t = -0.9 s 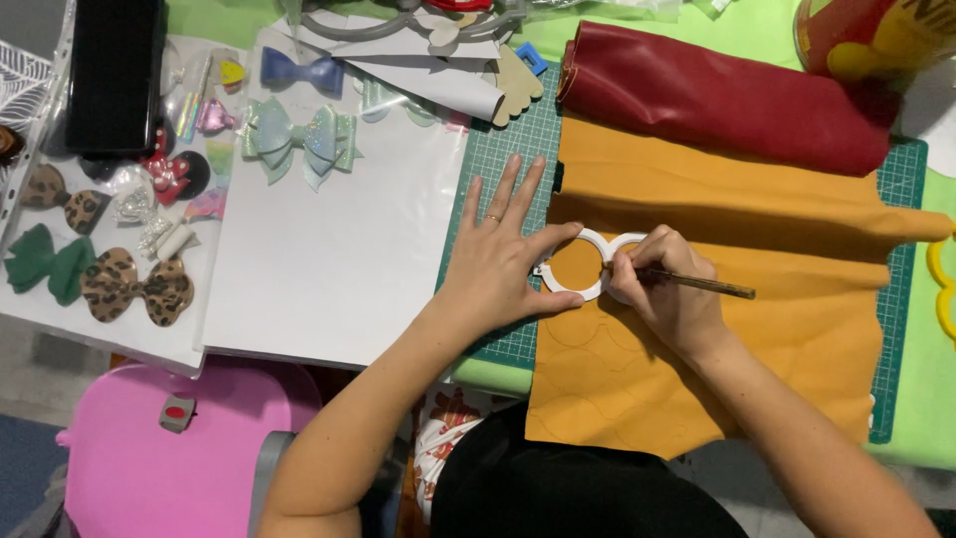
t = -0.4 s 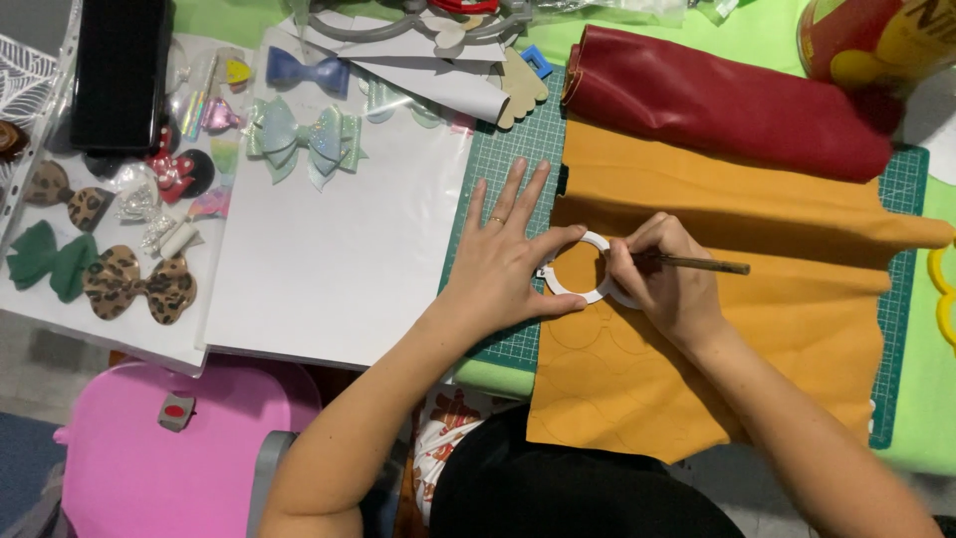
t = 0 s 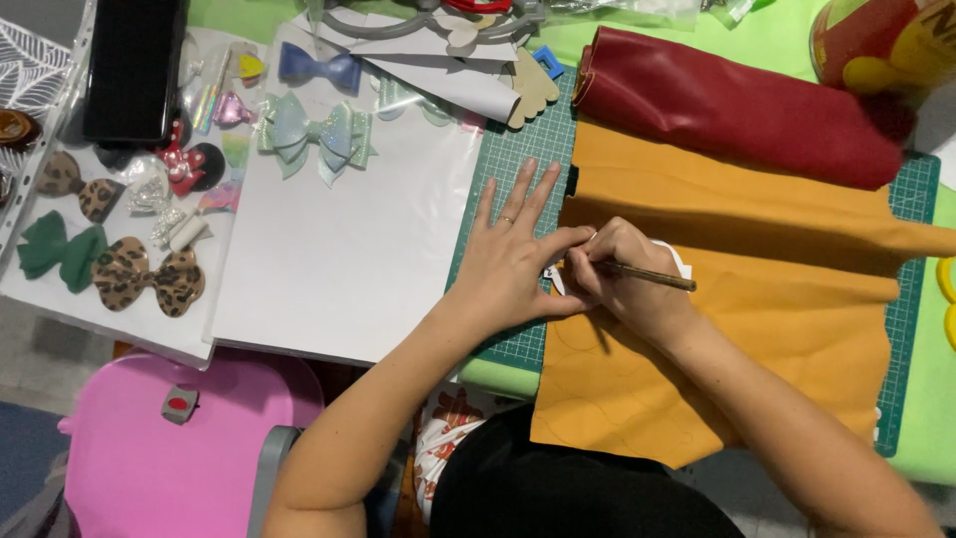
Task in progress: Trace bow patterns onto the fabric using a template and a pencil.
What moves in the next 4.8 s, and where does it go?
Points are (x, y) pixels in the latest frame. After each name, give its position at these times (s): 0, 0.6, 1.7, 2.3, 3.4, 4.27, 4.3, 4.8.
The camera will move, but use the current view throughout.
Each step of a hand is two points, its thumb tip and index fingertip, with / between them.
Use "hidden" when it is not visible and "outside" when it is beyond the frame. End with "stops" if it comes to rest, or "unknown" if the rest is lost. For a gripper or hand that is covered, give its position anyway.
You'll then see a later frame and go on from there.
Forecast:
brown pencil: (633, 272) (640, 265) (653, 210) (643, 228) (710, 248) (731, 255) (732, 260) (752, 278)
right hand: (573, 253)/(596, 261) (572, 264)/(595, 267) (604, 257)/(624, 249) (592, 270)/(610, 258) (636, 251)/(662, 256) (661, 241)/(688, 250) (665, 243)/(693, 252) (681, 262)/(706, 274)

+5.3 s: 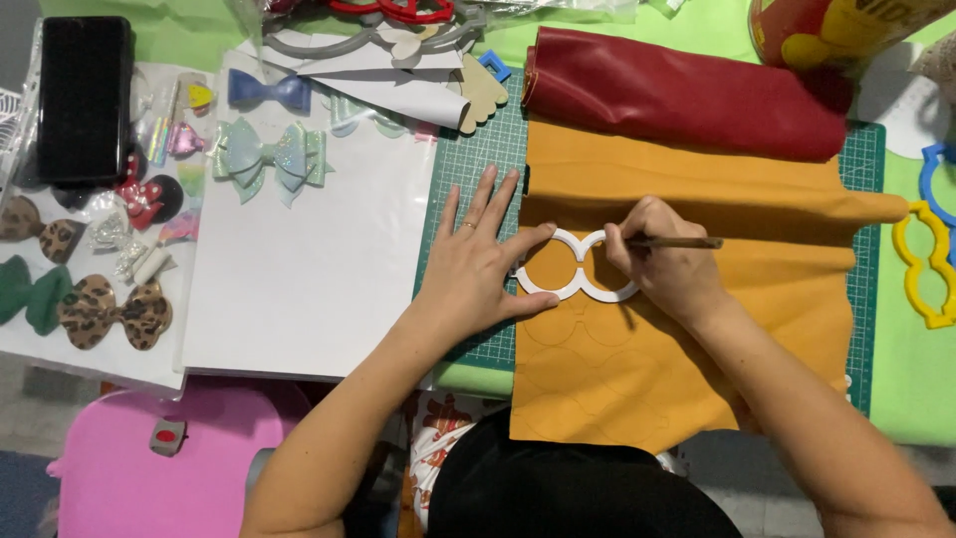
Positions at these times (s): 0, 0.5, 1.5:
right hand: (610, 227)/(631, 237) (594, 248)/(619, 255) (617, 267)/(642, 259)

